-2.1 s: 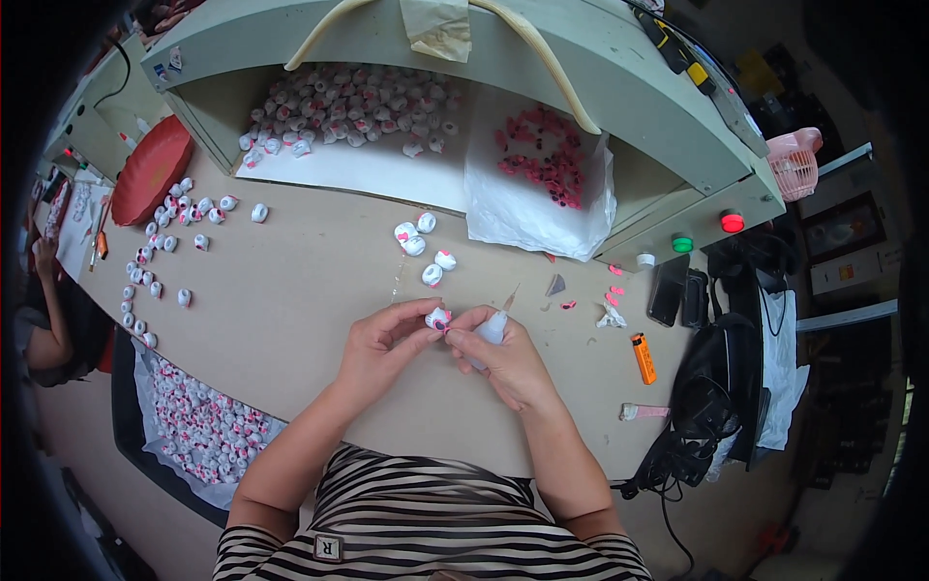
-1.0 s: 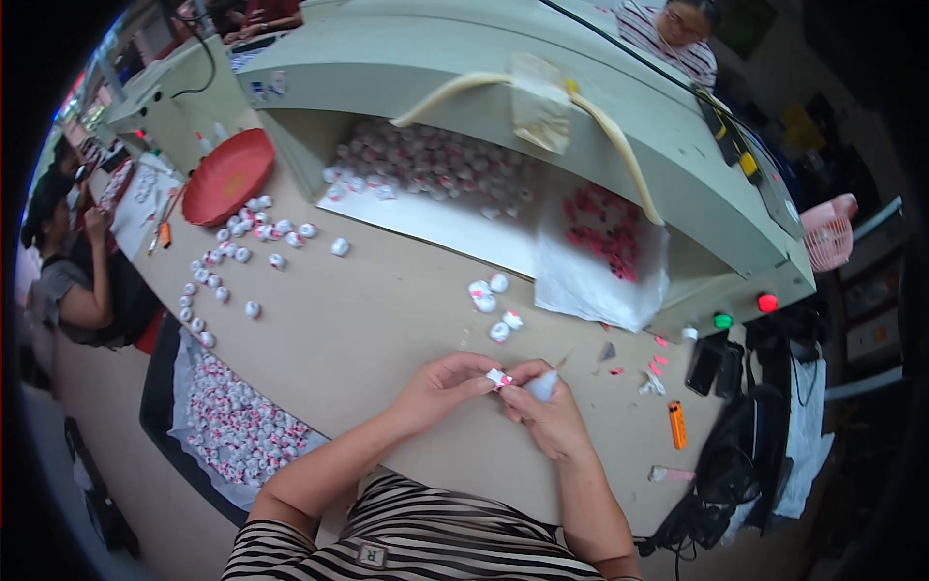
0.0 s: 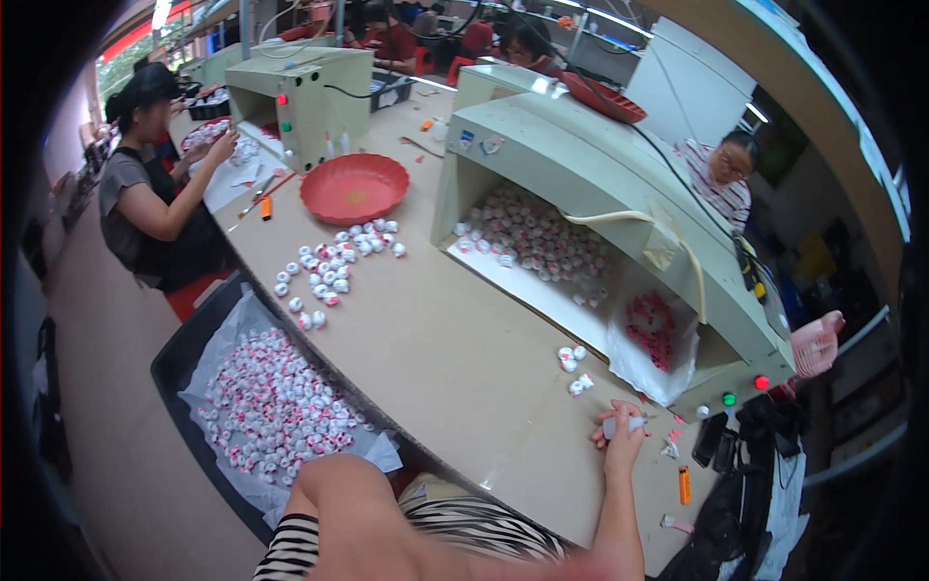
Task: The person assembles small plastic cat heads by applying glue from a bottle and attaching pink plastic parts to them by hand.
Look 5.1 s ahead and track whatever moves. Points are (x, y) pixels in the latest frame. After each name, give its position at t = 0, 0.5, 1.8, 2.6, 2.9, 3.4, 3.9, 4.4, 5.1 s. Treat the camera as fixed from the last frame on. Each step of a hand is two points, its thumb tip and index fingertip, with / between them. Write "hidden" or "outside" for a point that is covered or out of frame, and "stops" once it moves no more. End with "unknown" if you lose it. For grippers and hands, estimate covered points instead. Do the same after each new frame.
translucent glue bottle: (623, 426) (604, 426) (575, 407) (605, 414) (628, 428) (608, 438) (595, 441) stops
left hand: (269, 574)/(324, 516) (416, 509)/(464, 451) (508, 325)/(505, 295) (564, 418)/(570, 399) (564, 430)/(573, 410) (545, 428)/(552, 407) stops
right hand: (613, 404)/(603, 406) (602, 412)/(595, 414) (564, 404)/(581, 383) (610, 412)/(604, 406) (638, 429)/(626, 430) (602, 438)/(611, 434) (579, 443)/(600, 433) (575, 445)/(595, 434) (583, 442)/(601, 432)

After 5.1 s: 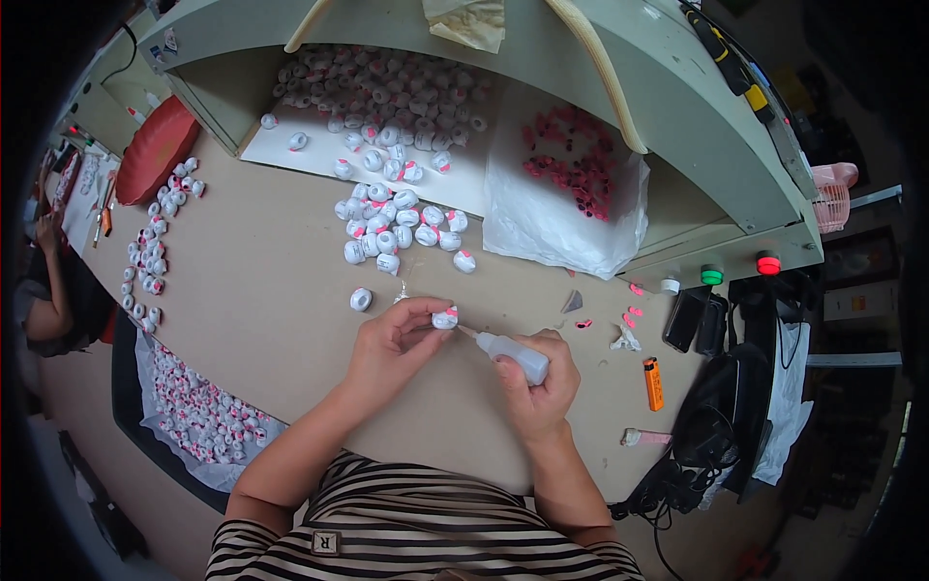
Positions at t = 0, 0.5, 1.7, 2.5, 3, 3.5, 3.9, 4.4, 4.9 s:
translucent glue bottle: (514, 356) (517, 354) (573, 195) (514, 346) (512, 338) (502, 338) (496, 350) (502, 348) (489, 357)
white plastic cat head: (444, 318) (442, 317) (436, 310) (448, 320) (455, 332) (453, 331) (264, 255) (230, 192) (230, 192)
white plastic cat head: (360, 299) (360, 299) (360, 299) (360, 299) (360, 299) (360, 299) (360, 299) (408, 315) (416, 322)
left hand: (445, 336)/(447, 306) (442, 336)/(444, 307) (445, 331)/(445, 301) (450, 339)/(459, 302) (453, 349)/(466, 316) (443, 341)/(456, 319) (297, 282)/(285, 257) (421, 334)/(421, 303) (424, 341)/(427, 311)
right hand: (491, 361)/(519, 343) (493, 357)/(521, 341) (544, 194)/(554, 186) (487, 334)/(489, 330) (472, 343)/(480, 339) (458, 345)/(471, 326) (472, 342)/(472, 338) (490, 358)/(506, 339) (461, 369)/(496, 343)

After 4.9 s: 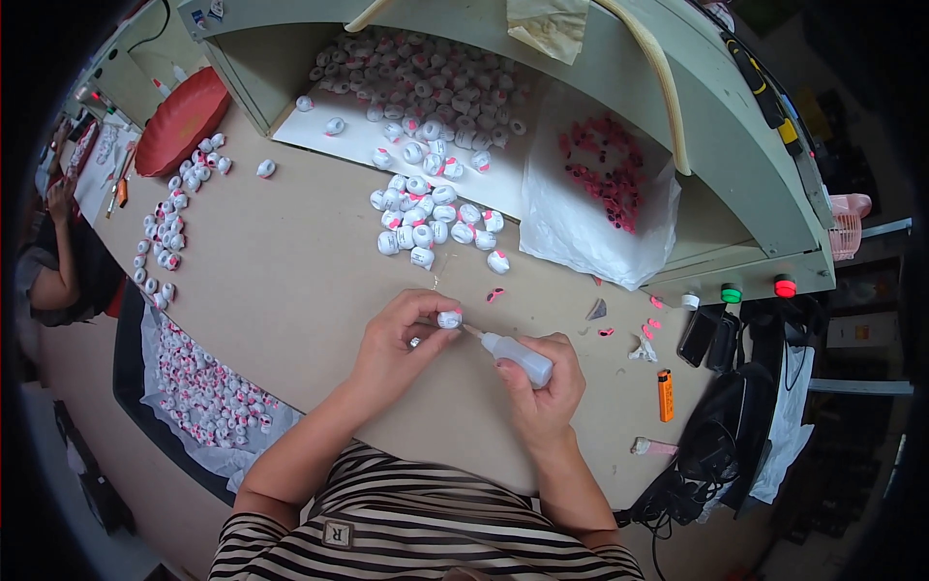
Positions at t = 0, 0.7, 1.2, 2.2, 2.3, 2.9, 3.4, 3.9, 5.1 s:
translucent glue bottle: (518, 357) (518, 358) (519, 358) (502, 300) (504, 305) (508, 331) (499, 330) (517, 322) (525, 351)
white plastic cat head: (449, 318) (451, 318) (452, 318) (428, 297) (426, 297) (454, 323) (457, 323) (299, 240) hidden
white plastic cat head: (388, 243) (388, 243) (388, 243) (388, 243) (388, 243) (388, 243) (388, 243) (388, 243) (454, 312)
small pink plastic part: (495, 293) (495, 293) (495, 293) (484, 280) (478, 285) (457, 328) (465, 325) hidden hidden
left hand: (451, 337)/(456, 308) (452, 336)/(457, 308) (446, 338)/(451, 307) (432, 318)/(429, 286) (430, 317)/(428, 281) (446, 339)/(456, 307) (444, 332)/(455, 311) (322, 258)/(313, 235) (456, 330)/(464, 299)
right hand: (489, 368)/(525, 344) (490, 363)/(522, 345) (491, 365)/(524, 344) (497, 304)/(511, 294) (492, 304)/(503, 292) (472, 336)/(476, 332) (461, 339)/(473, 324) (492, 321)/(488, 308) (504, 355)/(534, 338)

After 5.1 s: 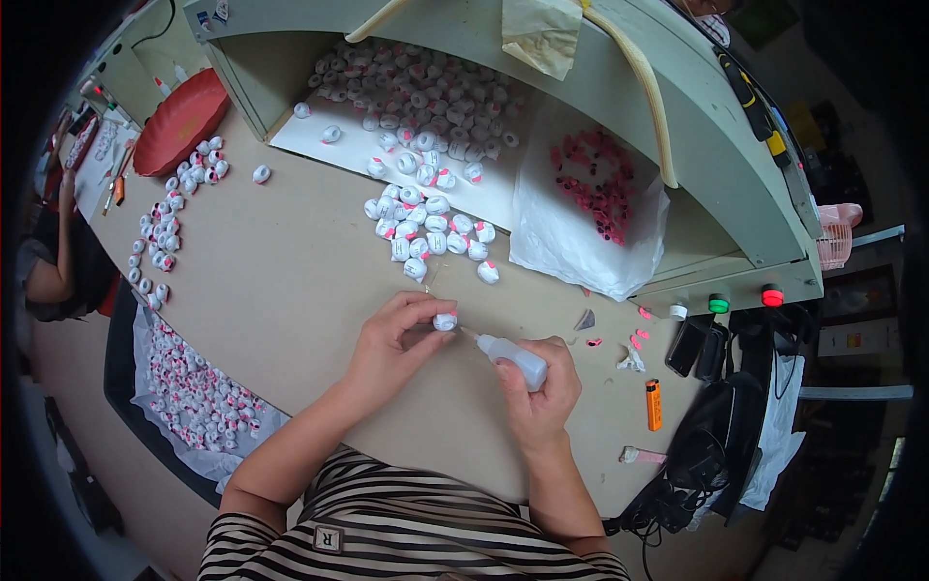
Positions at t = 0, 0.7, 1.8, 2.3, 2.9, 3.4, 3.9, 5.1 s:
translucent glue bottle: (514, 360) (511, 360) (519, 358) (581, 290) (576, 187) (551, 326) (514, 343) (508, 343)
white plastic cat head: (444, 321) (447, 323) (449, 319) (445, 321) (447, 317) (438, 322) (453, 335) (246, 208)
small pink plastic part: hidden hidden hidden hidden hidden (494, 315) (461, 343) hidden
left hand: (445, 339)/(454, 308) (446, 340)/(455, 309) (442, 342)/(450, 310) (442, 343)/(444, 318) (448, 335)/(454, 304) (445, 341)/(452, 310) (449, 353)/(460, 327) (434, 292)/(441, 267)
right hand: (492, 364)/(523, 348) (486, 364)/(517, 349) (497, 358)/(525, 347) (562, 291)/(577, 284) (566, 194)/(573, 173) (512, 324)/(511, 319) (475, 350)/(486, 343) (489, 346)/(499, 326)

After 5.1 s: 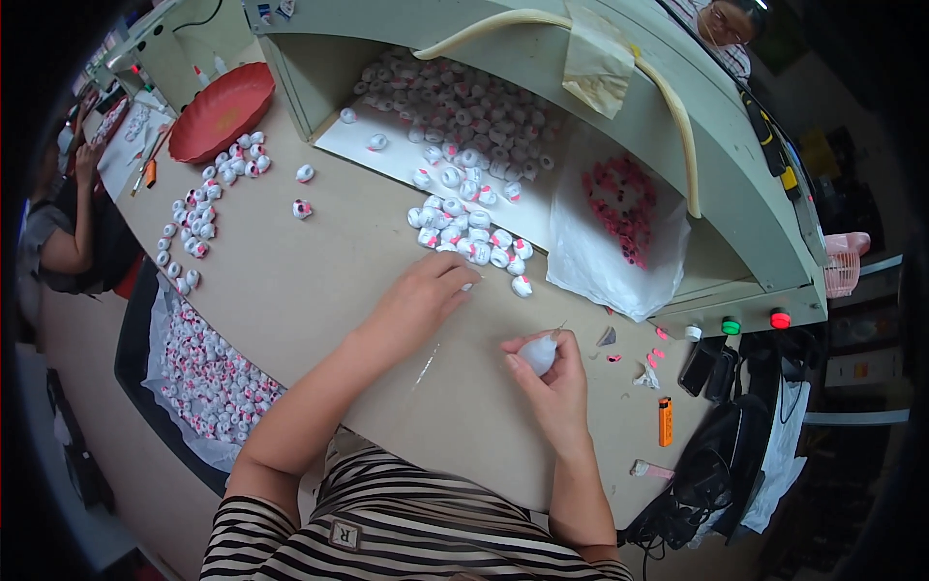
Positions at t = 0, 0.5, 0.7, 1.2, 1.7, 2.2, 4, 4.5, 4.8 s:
translucent glue bottle: (537, 353) (561, 365) (550, 373) (538, 370) (535, 372) (538, 372) (624, 228) (608, 287) (544, 362)
white plastic cat head: (464, 283) (476, 329) (483, 325) (482, 331) (483, 330) (487, 330) (488, 325) (485, 327) (494, 332)
small pink plastic part: hidden hidden hidden hidden hidden hidden hidden (572, 280) (504, 347)
left hand: (468, 302)/(477, 278) (474, 346)/(488, 323) (480, 345)/(492, 310) (479, 349)/(492, 313) (479, 349)/(494, 314) (477, 349)/(494, 316) (477, 348)/(489, 319) (479, 344)/(486, 314) (483, 350)/(493, 320)
right hand: (519, 355)/(529, 337) (556, 371)/(565, 356) (529, 375)/(557, 363) (512, 375)/(546, 358) (507, 377)/(541, 360) (511, 376)/(545, 362) (602, 236)/(622, 220) (585, 279)/(590, 280) (526, 352)/(523, 346)

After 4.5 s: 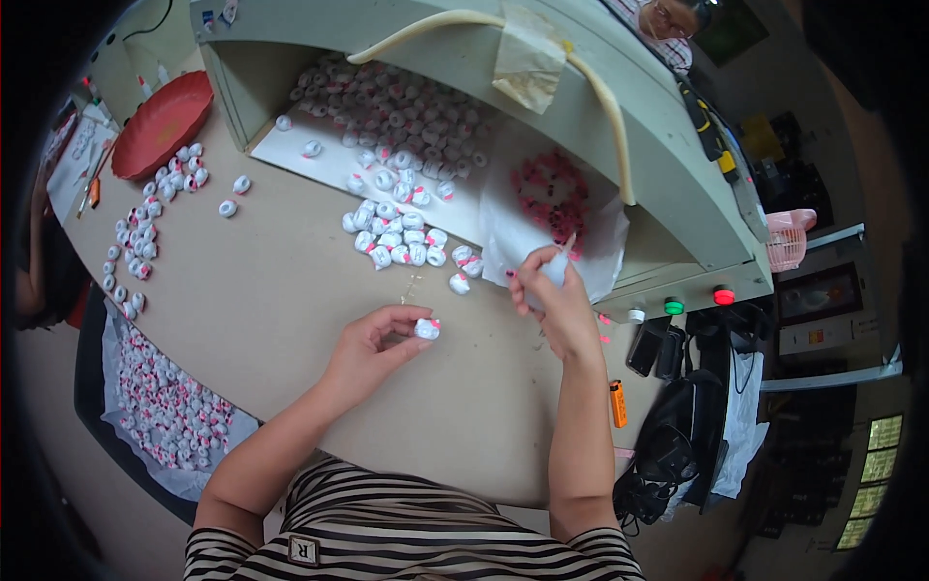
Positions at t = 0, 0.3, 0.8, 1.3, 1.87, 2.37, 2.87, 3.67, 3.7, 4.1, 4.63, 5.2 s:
translucent glue bottle: (549, 279) (490, 357) (480, 349) (481, 349) (469, 350) (477, 353) (507, 354) (486, 370) (486, 370) (485, 372) (491, 369) (491, 368)
white plastic cat head: (427, 328) (436, 332) (444, 342) (453, 342) (445, 347) (231, 249) stops
white plastic cat head: (380, 257) (380, 257) (380, 257) (380, 257) (380, 257) (382, 258) (406, 313) (418, 334) stops
small pink plastic part: (511, 275) (448, 346) (436, 349) (442, 345) (434, 350) hidden hidden hidden hidden hidden hidden hidden
left hand: (423, 345)/(428, 315) (427, 351)/(435, 320) (426, 357)/(441, 327) (423, 359)/(438, 333) (411, 350)/(423, 332) (384, 272)/(390, 246) (402, 316)/(413, 293) (420, 352)/(425, 323) (420, 352)/(425, 323) (421, 353)/(428, 325) (419, 352)/(422, 322) (419, 349)/(421, 321)
right hand: (524, 272)/(530, 273) (470, 350)/(467, 344) (450, 358)/(454, 351) (446, 360)/(459, 343) (439, 362)/(441, 345) (459, 355)/(462, 334) (517, 357)/(504, 350) (461, 377)/(490, 357) (460, 377)/(489, 357) (458, 380)/(485, 361) (465, 375)/(493, 357) (466, 373)/(493, 357)

